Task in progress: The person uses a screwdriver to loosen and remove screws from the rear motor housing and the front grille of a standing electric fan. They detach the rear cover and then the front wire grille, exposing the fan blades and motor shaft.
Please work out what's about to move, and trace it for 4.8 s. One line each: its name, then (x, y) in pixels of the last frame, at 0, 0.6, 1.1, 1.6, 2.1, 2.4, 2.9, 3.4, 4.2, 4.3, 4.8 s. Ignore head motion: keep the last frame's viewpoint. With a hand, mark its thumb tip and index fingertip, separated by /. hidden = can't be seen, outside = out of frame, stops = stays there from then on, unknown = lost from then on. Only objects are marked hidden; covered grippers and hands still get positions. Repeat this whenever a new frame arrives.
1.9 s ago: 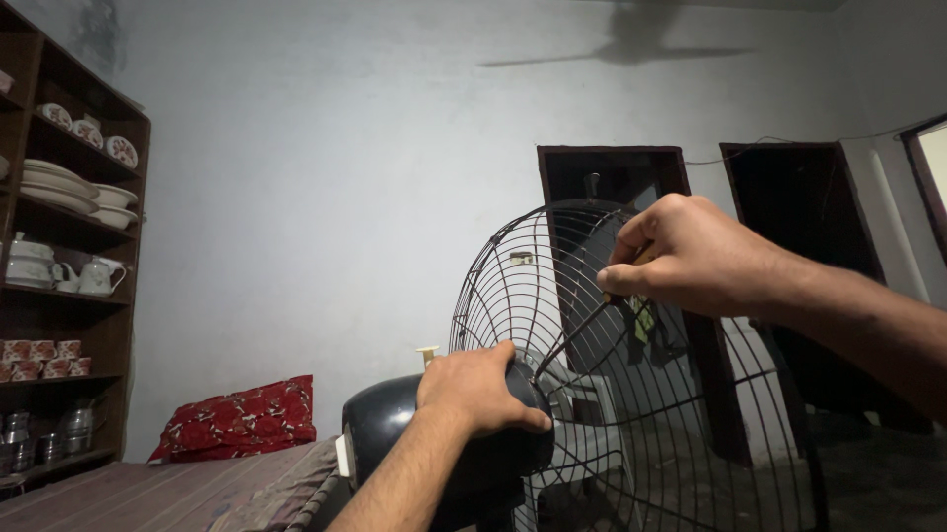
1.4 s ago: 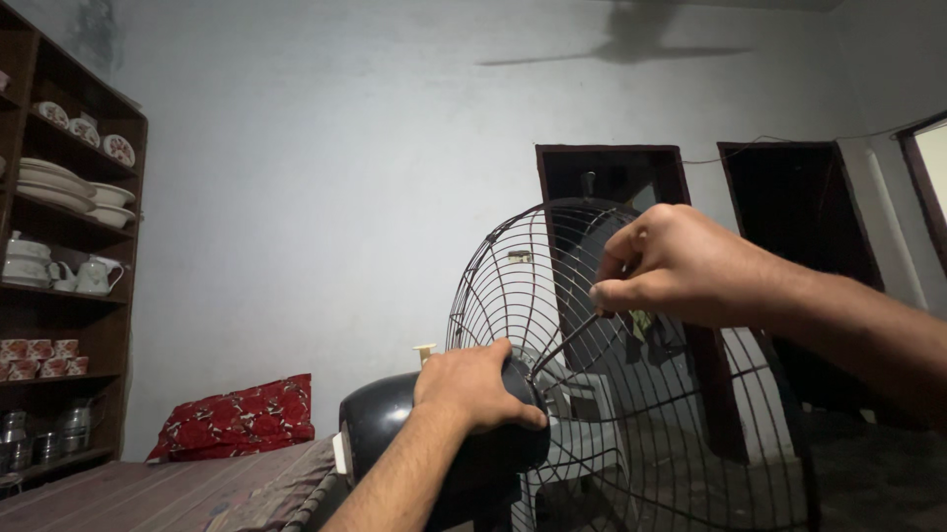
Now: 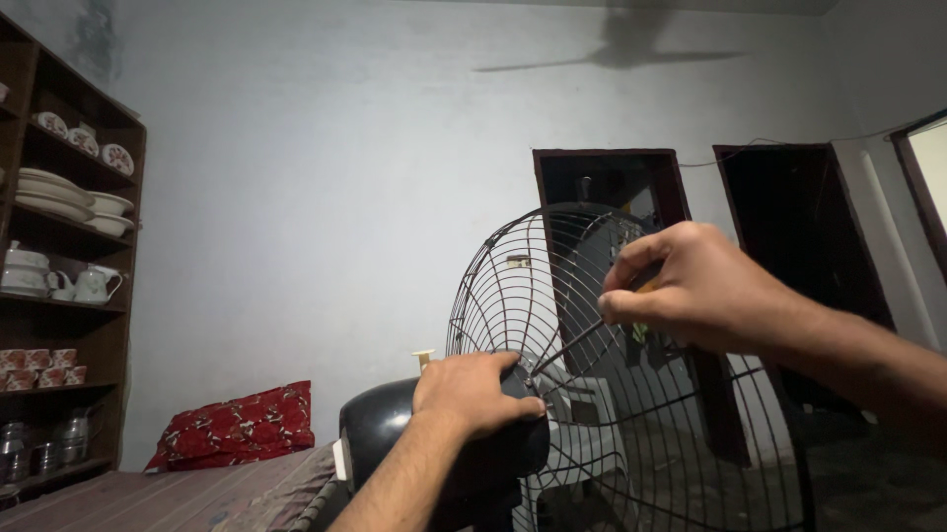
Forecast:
black and yellow screwdriver: (598, 324) (602, 312) (597, 322) (586, 326) (578, 320) (585, 324) (593, 298) (598, 301) (602, 303) (601, 303) (576, 326)
left hand: (543, 415)/(513, 360) (540, 402)/(515, 366) (541, 392)/(523, 371) (545, 386)/(531, 377) (542, 384)/(528, 379) (546, 392)/(531, 379) (548, 394)/(531, 379) (548, 394)/(528, 372) (546, 396)/(528, 377) (546, 396)/(528, 377) (542, 387)/(526, 376)
right hand: (600, 307)/(611, 296) (600, 287)/(619, 297) (594, 302)/(608, 300) (574, 288)/(581, 275) (570, 321)/(581, 295) (576, 311)/(599, 297) (584, 258)/(609, 271) (591, 262)/(616, 280) (591, 256)/(623, 289) (591, 256)/(623, 289) (563, 303)/(583, 321)

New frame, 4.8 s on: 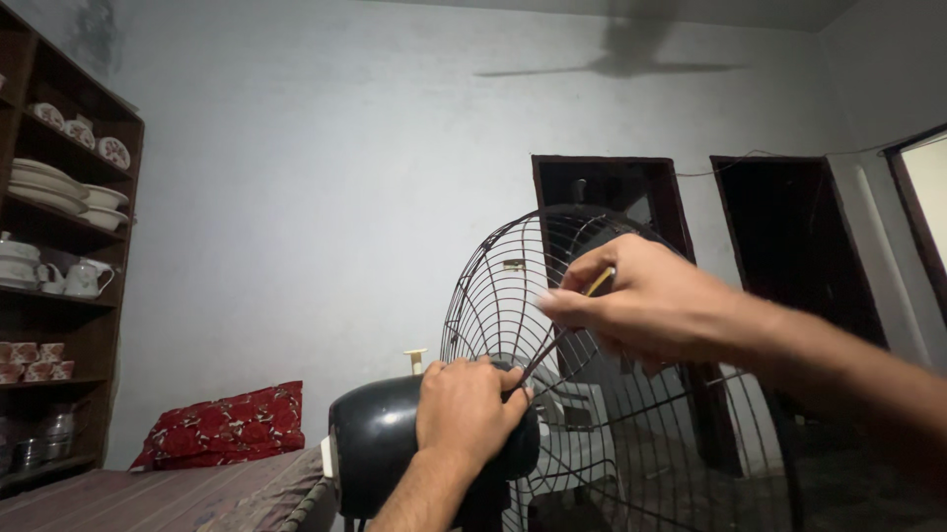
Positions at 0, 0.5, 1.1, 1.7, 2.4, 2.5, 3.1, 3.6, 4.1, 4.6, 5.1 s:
black and yellow screwdriver: (565, 331) (577, 340) (576, 351) (580, 350) (587, 336) (586, 338) (585, 322) (595, 321) (577, 351) (634, 384) (660, 384)
black standing fan with wire grille: (515, 423) (514, 424) (516, 426) (514, 426) (514, 422) (515, 423) (511, 422) (509, 422) (507, 420) (495, 423) (506, 420)
left hand: (531, 392)/(515, 381) (532, 398)/(515, 380) (532, 398)/(516, 383) (532, 404)/(512, 387) (524, 397)/(517, 380) (522, 392)/(519, 379) (524, 380)/(526, 375) (523, 380)/(516, 382) (520, 381)/(511, 383) (367, 397)/(312, 360) (398, 450)/(347, 421)
right hand: (552, 308)/(572, 326) (574, 342)/(576, 334) (587, 335)/(592, 340) (588, 360)/(580, 355) (583, 332)/(605, 313) (583, 328)/(602, 307) (584, 300)/(601, 318) (613, 300)/(609, 292) (584, 353)/(587, 323) (661, 364)/(671, 355) (691, 360)/(700, 359)

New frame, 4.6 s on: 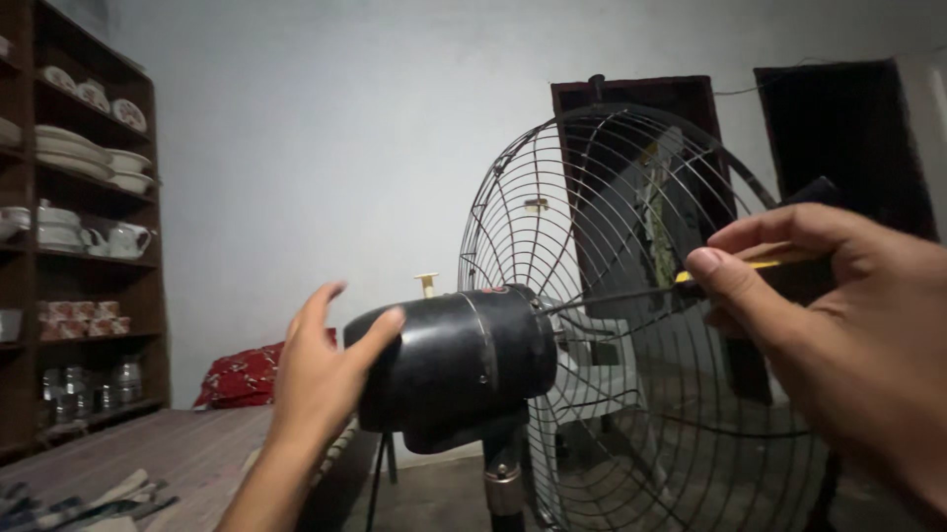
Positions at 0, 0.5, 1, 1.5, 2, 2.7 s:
black and yellow screwdriver: (678, 287) (707, 290) (676, 294) (632, 325) (650, 312) (619, 355)
black standing fan with wire grille: (527, 343) (538, 338) (516, 340) (476, 351) (470, 356) (470, 357)
left hand: (396, 317)/(340, 285) (429, 364)/(379, 344) (527, 348)/(400, 358) (648, 410)/(514, 373) (719, 456)/(637, 377) (510, 380)/(519, 407)
right hand: (711, 260)/(722, 254) (744, 260)/(754, 261) (714, 287)/(708, 291) (662, 328)/(659, 322) (684, 323)/(686, 318) (637, 391)/(638, 347)

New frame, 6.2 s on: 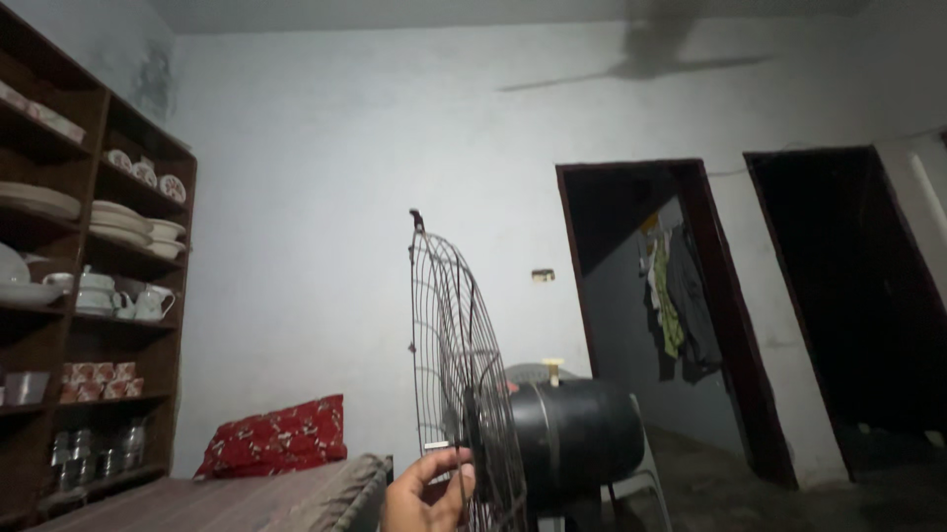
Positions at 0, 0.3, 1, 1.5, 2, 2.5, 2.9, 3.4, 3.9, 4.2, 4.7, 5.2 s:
black and yellow screwdriver: hidden hidden (550, 320) (533, 320) (528, 323) (526, 322) (523, 317) (521, 318) (517, 324) (519, 318) (509, 327) (512, 327)
black standing fan with wire grille: (512, 437) (501, 431) (509, 441) (510, 440) (511, 441) (513, 440) (506, 417) (508, 416) (505, 421) (509, 423) (508, 439) (503, 442)
left hand: (469, 471)/(465, 459) (457, 440)/(462, 421) (474, 456)/(469, 434) (473, 459)/(457, 437) (481, 465)/(484, 443) (472, 459)/(469, 430) (434, 343)/(412, 283) (492, 376)/(483, 347) (491, 376)/(484, 363) (492, 376)/(488, 359) (495, 372)/(482, 318) (508, 280)/(500, 254)

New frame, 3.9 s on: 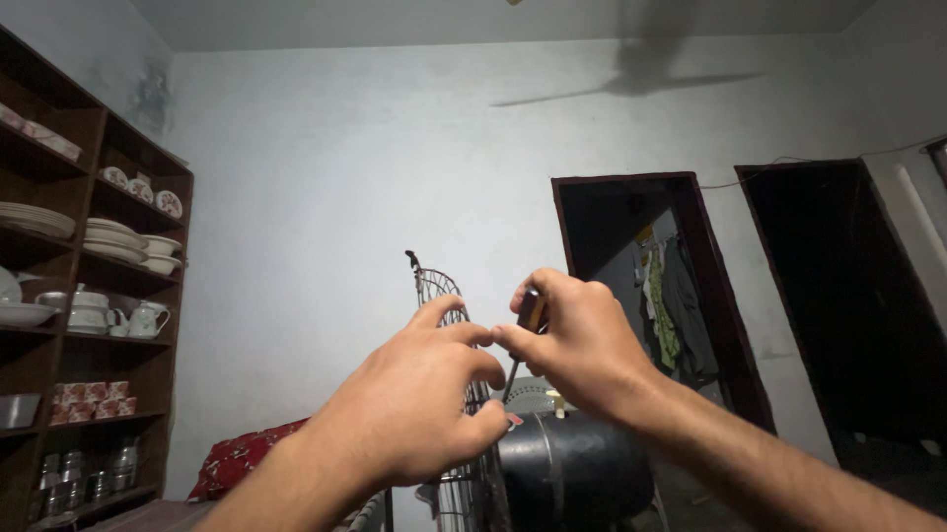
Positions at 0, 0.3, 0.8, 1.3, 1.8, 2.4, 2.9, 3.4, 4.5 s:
black and yellow screwdriver: (518, 358) (520, 352) (510, 360) (512, 359) (503, 363) (501, 359) (498, 363) (500, 363) (594, 348)
black standing fan with wire grille: (506, 464) (511, 466) (510, 486) (504, 487) (501, 478) (500, 474) (500, 475) (501, 473) (499, 466)
left hand: (492, 415)/(485, 399) (493, 415)/(488, 394) (495, 411)/(482, 353) (508, 314)/(500, 285) (514, 315)/(500, 307) (515, 313)/(510, 301) (520, 315)/(515, 301) (517, 321)/(519, 299) (464, 333)/(432, 256)
right hand: (495, 325)/(514, 309) (497, 325)/(515, 310) (494, 335)/(519, 325) (509, 344)/(511, 287) (501, 349)/(496, 316) (502, 336)/(507, 339) (513, 339)/(509, 343) (511, 340)/(510, 340) (609, 355)/(608, 372)

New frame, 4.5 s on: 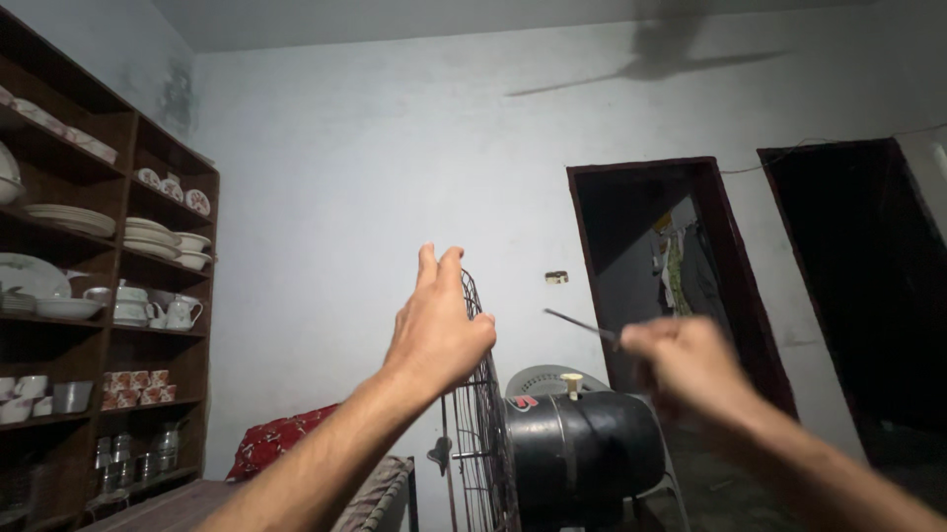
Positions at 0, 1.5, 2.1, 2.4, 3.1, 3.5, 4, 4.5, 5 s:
black and yellow screwdriver: (608, 337) (576, 365) (641, 431) (628, 395) (633, 439) (629, 419) (621, 420) (616, 419) (612, 412)
left hand: (480, 322)/(448, 249) (485, 337)/(472, 254) (488, 334)/(480, 253) (486, 336)/(480, 253) (478, 329)/(483, 251) (481, 330)/(492, 253) (481, 332)/(490, 262) stops
right hand: (623, 343)/(623, 360) (586, 346)/(592, 366) (662, 418)/(691, 446) (650, 378)/(655, 401) (650, 422)/(657, 449) (637, 400)/(650, 435) (629, 401)/(656, 441) (624, 402)/(641, 438) (621, 396)/(640, 436)

